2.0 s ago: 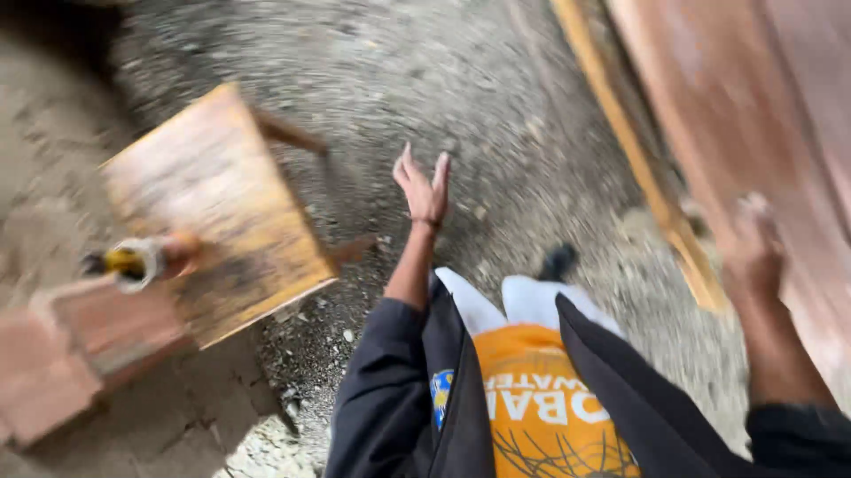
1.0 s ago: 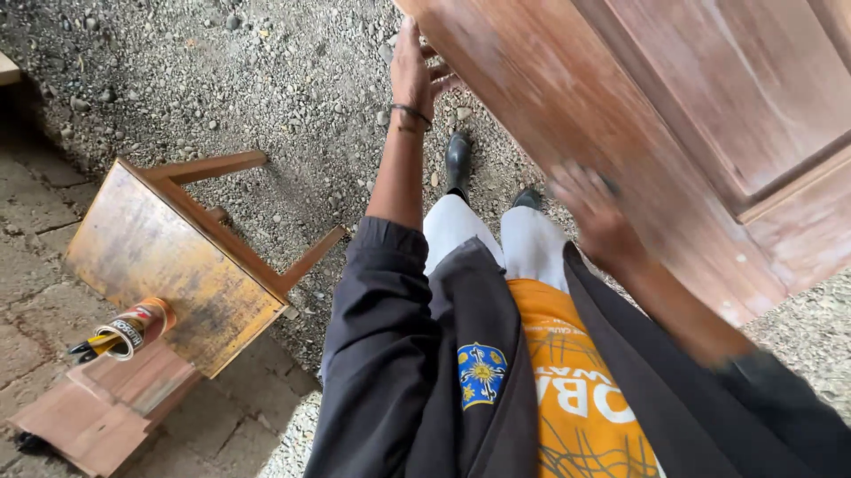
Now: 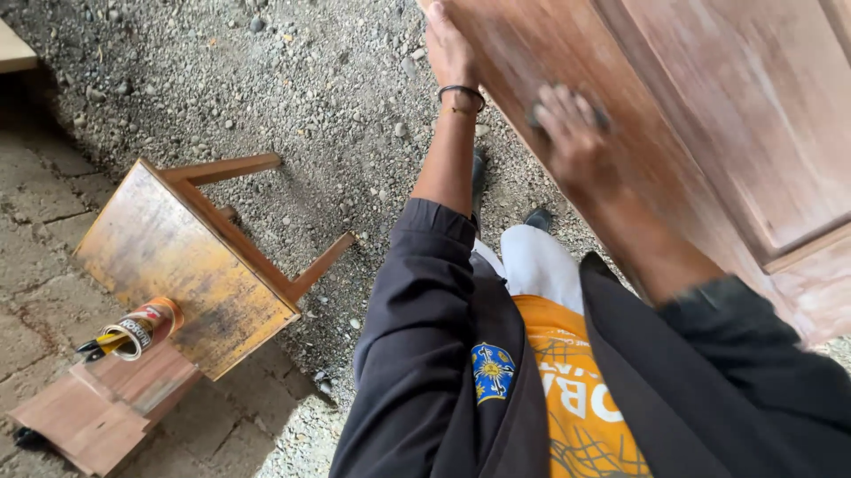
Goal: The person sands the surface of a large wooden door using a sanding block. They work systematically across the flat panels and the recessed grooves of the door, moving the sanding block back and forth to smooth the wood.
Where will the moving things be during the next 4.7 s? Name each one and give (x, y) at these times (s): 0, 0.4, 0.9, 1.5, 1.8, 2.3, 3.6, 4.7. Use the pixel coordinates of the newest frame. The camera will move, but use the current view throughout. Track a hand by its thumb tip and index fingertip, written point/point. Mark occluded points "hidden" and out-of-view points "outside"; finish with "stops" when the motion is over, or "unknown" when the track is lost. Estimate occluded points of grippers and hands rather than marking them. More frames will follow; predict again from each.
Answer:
dark sandpaper block: (568, 114) (641, 210) (642, 198) (679, 206) (623, 69) (651, 81) outside outside
left hand: (430, 8)/(452, 17) (432, 7)/(445, 13) (435, 7)/(446, 14) (437, 8)/(439, 19) (440, 3)/(438, 17) (436, 8)/(433, 19) outside outside
right hand: (561, 134)/(540, 114) (633, 222)/(612, 196) (641, 211)/(617, 186) (669, 212)/(649, 192) (604, 82)/(590, 70) (637, 101)/(625, 83) outside outside

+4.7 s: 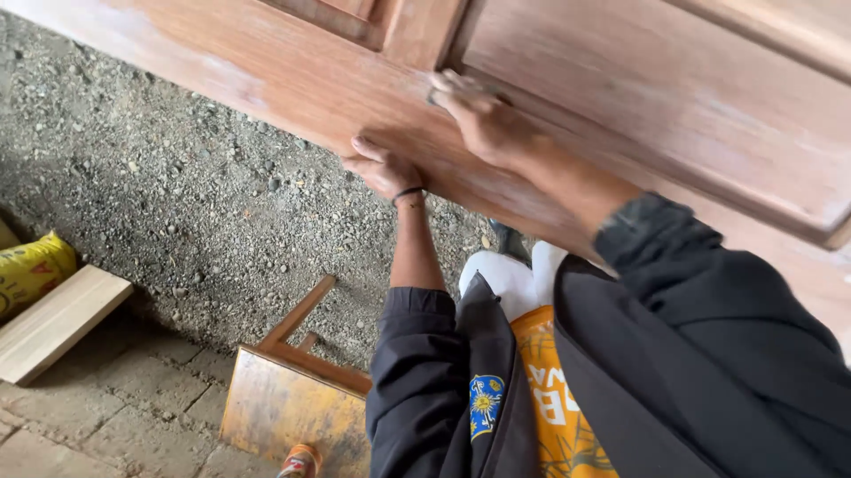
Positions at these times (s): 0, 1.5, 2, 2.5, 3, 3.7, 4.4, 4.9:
dark sandpaper block: (463, 96) (519, 146) (766, 246) (776, 238) (600, 148) (615, 172) (439, 122) (381, 88)
left hand: (354, 139)/(344, 151) (351, 138)/(330, 155) (351, 130)/(334, 148) (348, 133)/(335, 151) (347, 133)/(329, 151) (343, 137)/(345, 148) (338, 139)/(326, 150) (339, 142)/(324, 152)
right hand: (470, 109)/(443, 91) (515, 172)/(496, 150) (728, 240)/(730, 216) (731, 241)/(733, 217) (581, 161)/(568, 144) (613, 180)/(582, 171) (445, 133)/(420, 122) (383, 99)/(362, 86)

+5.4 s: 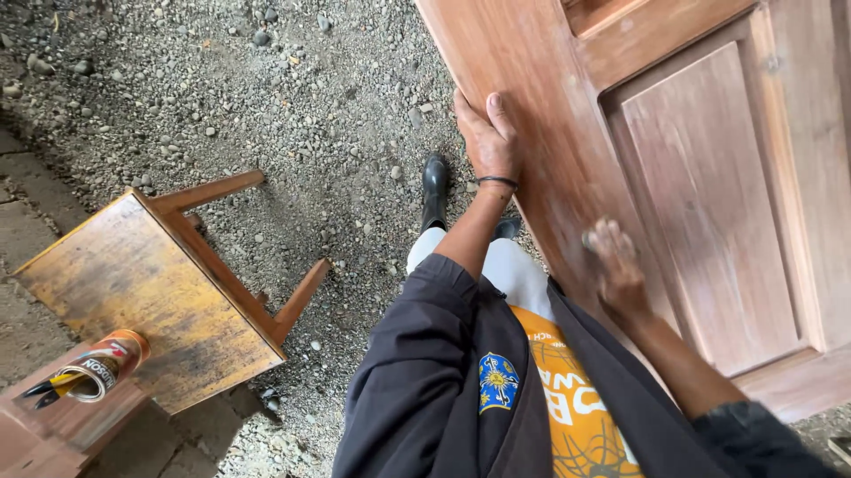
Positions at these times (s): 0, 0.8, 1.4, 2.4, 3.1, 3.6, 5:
dark sandpaper block: (605, 240) (574, 173) (591, 246) (517, 101) (515, 166) (475, 87) (549, 128)
left hand: (494, 101)/(455, 91) (492, 97)/(453, 89) (489, 99)/(452, 90) (459, 90)/(456, 77) (425, 88)/(453, 84) (406, 51)/(451, 66) outside
right hand: (610, 254)/(591, 229) (572, 186)/(558, 162) (598, 258)/(575, 236) (520, 122)/(503, 96) (504, 177)/(485, 155) (472, 103)/(453, 77) (534, 138)/(533, 118)

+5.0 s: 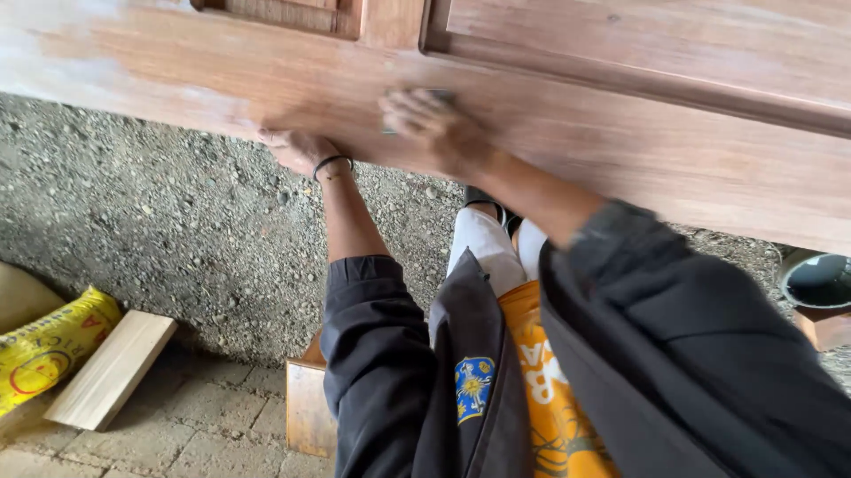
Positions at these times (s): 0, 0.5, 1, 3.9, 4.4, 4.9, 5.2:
dark sandpaper block: (419, 110) (426, 97) (408, 74) hidden (569, 118) (480, 90) outside
left hand: (259, 126)/(271, 123) (269, 130)/(280, 129) (265, 129)/(280, 127) (470, 83)/(438, 30) (318, 36)/outside outside outside
right hand: (416, 130)/(400, 118) (413, 116)/(387, 101) (387, 90)/(372, 79) unknown

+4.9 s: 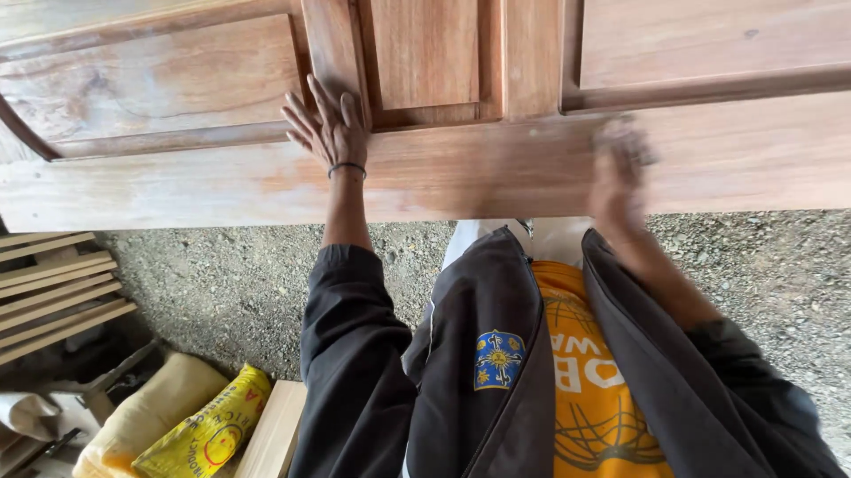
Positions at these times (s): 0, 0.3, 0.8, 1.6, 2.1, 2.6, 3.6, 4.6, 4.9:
dark sandpaper block: (625, 143) (561, 73) outside (546, 17) outside outside outside (511, 86) (508, 117)
left hand: (346, 99)/(309, 81) (348, 84)/(309, 72) stops
right hand: (622, 151)/(622, 129) (554, 92)/(539, 60) outside (539, 11)/outside outside outside outside unknown

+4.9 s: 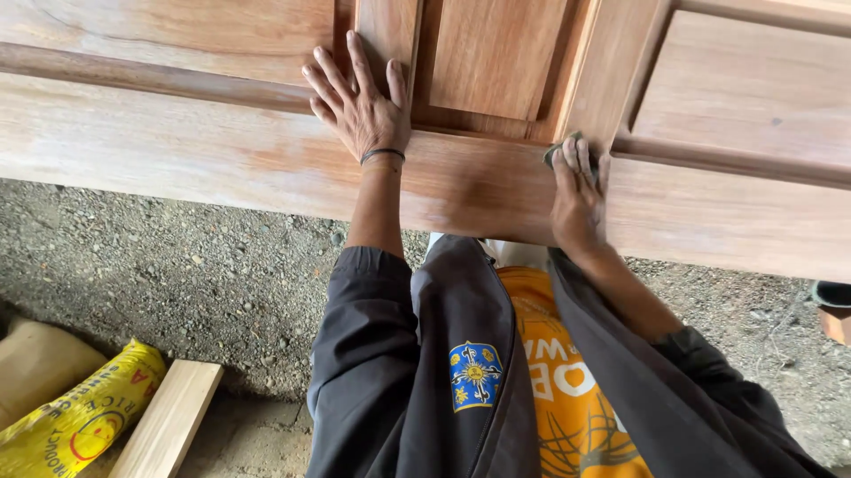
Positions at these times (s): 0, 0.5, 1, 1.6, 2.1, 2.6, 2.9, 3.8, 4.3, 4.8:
dark sandpaper block: (572, 155) (587, 154) (612, 125) (593, 162) (649, 113) (623, 96) (604, 116) (613, 89) outside outside
left hand: (394, 66)/(349, 38) (394, 64)/(348, 37) (394, 65)/(347, 38) (395, 66)/(348, 38) (392, 67)/(346, 38) (394, 65)/(348, 37) (394, 68)/(349, 40) (398, 0)/outside outside outside
right hand: (568, 161)/(562, 137) (572, 161)/(567, 145) (603, 149)/(595, 124) (588, 177)/(581, 159) (672, 101)/(669, 93) (622, 103)/(613, 84) (572, 138)/(575, 109) (571, 109)/(584, 70) outside outside

